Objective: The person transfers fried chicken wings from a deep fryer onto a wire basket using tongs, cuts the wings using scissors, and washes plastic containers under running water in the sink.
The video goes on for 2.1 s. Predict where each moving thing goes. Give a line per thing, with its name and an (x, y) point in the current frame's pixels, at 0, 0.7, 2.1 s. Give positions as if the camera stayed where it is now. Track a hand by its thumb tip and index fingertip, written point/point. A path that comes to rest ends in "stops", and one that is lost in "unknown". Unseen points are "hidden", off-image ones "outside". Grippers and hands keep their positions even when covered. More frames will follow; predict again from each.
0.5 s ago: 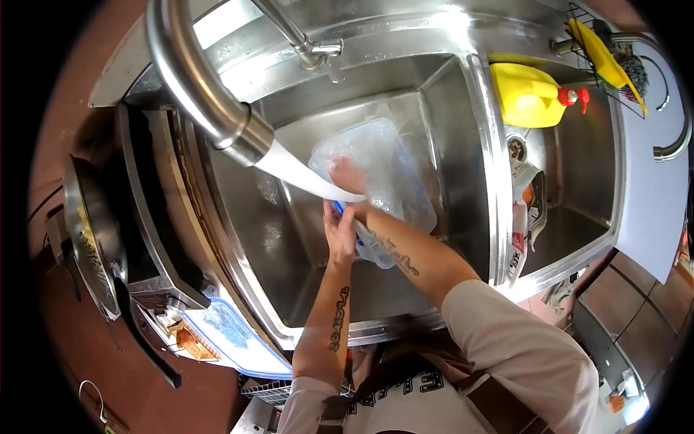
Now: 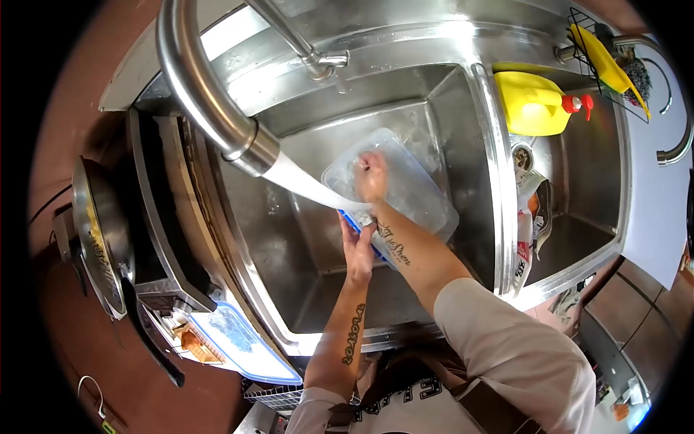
clear plastic container with blue clips: (393, 195) (397, 201) outside
left hand: (373, 227)/(346, 204) (375, 249)/(336, 213) outside
right hand: (363, 162)/(360, 157) (351, 120)/(348, 133) unknown

